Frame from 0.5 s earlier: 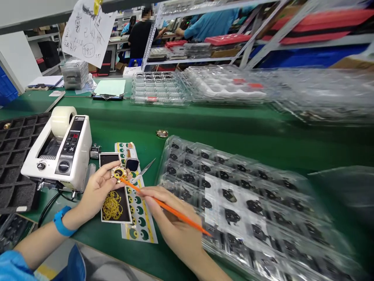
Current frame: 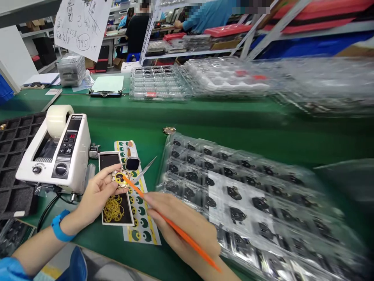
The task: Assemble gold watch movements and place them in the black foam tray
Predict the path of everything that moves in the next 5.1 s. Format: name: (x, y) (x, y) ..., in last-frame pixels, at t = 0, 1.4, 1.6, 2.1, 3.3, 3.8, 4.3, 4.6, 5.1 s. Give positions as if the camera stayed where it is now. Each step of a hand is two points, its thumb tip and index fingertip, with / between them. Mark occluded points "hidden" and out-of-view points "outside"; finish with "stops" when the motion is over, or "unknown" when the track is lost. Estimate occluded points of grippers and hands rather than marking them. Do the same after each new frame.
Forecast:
orange plastic stick: (171, 223) (145, 220) (141, 205) (154, 205) (229, 176) (159, 187) (155, 187) (152, 186) (143, 196)
gold watch case: (120, 179) (123, 191) (124, 190) (118, 185) (120, 179) (128, 184) (127, 185) (126, 186) (125, 182)
round black watch module: hidden hidden hidden hidden (202, 158) (128, 185) (128, 187) (126, 186) hidden
left hand: (122, 180)/(123, 165) (133, 196)/(130, 184) (129, 201)/(132, 181) (122, 194)/(124, 176) (123, 185)/(121, 168) (131, 194)/(132, 172) (134, 196)/(134, 175) (131, 201)/(133, 177) (132, 186)/(129, 178)
right hand: (147, 209)/(134, 201) (138, 197)/(131, 196) (134, 190)/(129, 190) (135, 196)/(135, 206) (208, 165)/(195, 167) (135, 183)/(134, 191) (134, 183)/(133, 190) (133, 184)/(131, 190) (131, 183)/(131, 186)

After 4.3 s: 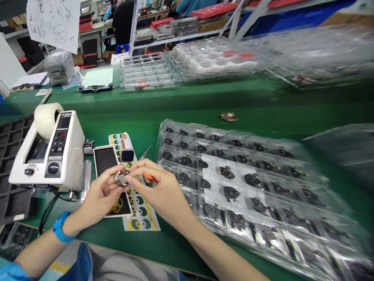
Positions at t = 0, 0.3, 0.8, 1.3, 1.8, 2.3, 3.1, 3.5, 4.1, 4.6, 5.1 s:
orange plastic stick: (148, 176) (146, 176) (138, 186) (148, 199) (144, 192) (144, 192) (169, 190) (142, 204) (149, 187) (155, 191) (144, 188)
gold watch case: (122, 178) (121, 179) (119, 175) (114, 180) (115, 182) (113, 183) (113, 190) (112, 192) (112, 180) (118, 182) (117, 186)
left hand: (128, 188)/(128, 167) (127, 193)/(126, 170) (125, 178)/(123, 171) (116, 180)/(118, 183) (126, 182)/(119, 175) (122, 187)/(123, 179) (128, 190)/(118, 187) (122, 198)/(114, 195) (119, 179)/(124, 180) (66, 202)/(79, 191) (50, 197)/(55, 205)
right hand: (128, 175)/(127, 182) (127, 176)/(125, 182) (125, 175)/(125, 178) (124, 188)/(121, 187) (123, 179)/(120, 179) (124, 182)/(119, 183) (134, 176)/(134, 179) (125, 192)/(132, 206) (123, 176)/(131, 197) (127, 184)/(127, 190) (128, 184)/(127, 188)

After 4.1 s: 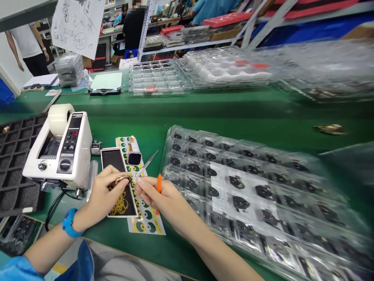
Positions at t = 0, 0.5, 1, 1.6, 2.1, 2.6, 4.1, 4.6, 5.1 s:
orange plastic stick: (159, 189) (164, 194) (154, 190) (152, 178) (150, 181) (154, 182) (179, 137) (232, 171) (201, 171)
gold watch case: (121, 180) (132, 179) (130, 182) (135, 184) (134, 185) (135, 187) (146, 120) stops
left hand: (128, 180)/(132, 182) (75, 198)/(86, 189) (62, 191)/(66, 199) (130, 182)/(125, 193) (128, 183)/(122, 195) (126, 180)/(132, 179) unknown
right hand: (134, 177)/(139, 198) (136, 185)/(135, 191) (138, 185)/(135, 189) (142, 179)/(141, 189) (140, 182)/(139, 191) (145, 183)/(141, 192) (175, 139)/(175, 145) (210, 165)/(205, 176) (213, 152)/(182, 170)

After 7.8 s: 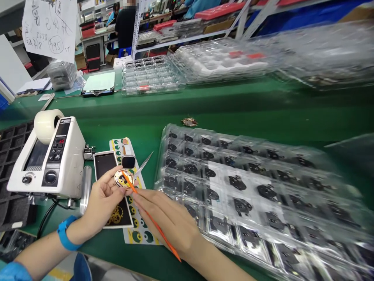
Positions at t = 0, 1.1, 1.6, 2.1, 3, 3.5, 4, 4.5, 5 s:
orange plastic stick: (152, 217) (154, 219) (144, 199) (148, 221) (295, 223) (214, 188) (160, 182) (148, 186) (144, 187)
gold watch case: (123, 179) (121, 189) (126, 191) (118, 176) (115, 178) (129, 183) (130, 182) (128, 184) (127, 183)
round black watch module: hidden hidden hidden hidden (240, 208) (168, 182) (131, 184) (128, 186) hidden
left hand: (133, 185)/(126, 166) (132, 186)/(125, 184) (128, 198)/(138, 181) (119, 183)/(126, 168) (119, 183)/(120, 167) (129, 191)/(134, 173) (131, 192)/(136, 172) (132, 192)/(134, 177) (134, 188)/(132, 180)
right hand: (141, 203)/(128, 197) (146, 195)/(137, 195) (136, 187)/(133, 191) (132, 205)/(134, 218) (268, 210)/(236, 207) (186, 181)/(185, 191) (138, 182)/(136, 189) (136, 183)/(132, 187) (136, 184)/(133, 192)

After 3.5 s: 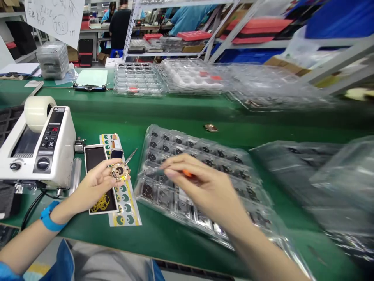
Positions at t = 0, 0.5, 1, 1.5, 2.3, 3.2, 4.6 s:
orange plastic stick: (187, 173) (146, 170) (135, 174) (132, 175) (133, 186) (141, 191) (136, 204)
gold watch case: (120, 171) (120, 170) (119, 173) (117, 172) (118, 174) (114, 178) (112, 182)
round black watch module: (152, 170) (121, 172) (119, 174) hidden hidden hidden hidden
left hand: (120, 178)/(124, 162) (122, 178)/(127, 162) (122, 179)/(124, 166) (124, 176)/(122, 169) (116, 177)/(121, 176) (120, 185)/(118, 175) (125, 191)/(116, 188)
right hand: (167, 169)/(165, 177) (128, 171)/(125, 177) (126, 171)/(122, 175) (124, 173)/(122, 179) (123, 174)/(122, 178) (123, 179)/(119, 178) (125, 185)/(124, 197)

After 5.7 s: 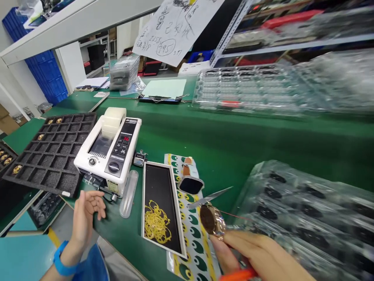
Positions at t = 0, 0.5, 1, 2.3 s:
orange plastic stick: (269, 274) (286, 278) (271, 228) (287, 232)
gold watch case: (209, 219) (219, 222) (219, 217) (227, 219)
left hand: (86, 186)/(105, 196) (110, 187)/(111, 199) (218, 218)/(201, 230) (185, 194)/(176, 205)

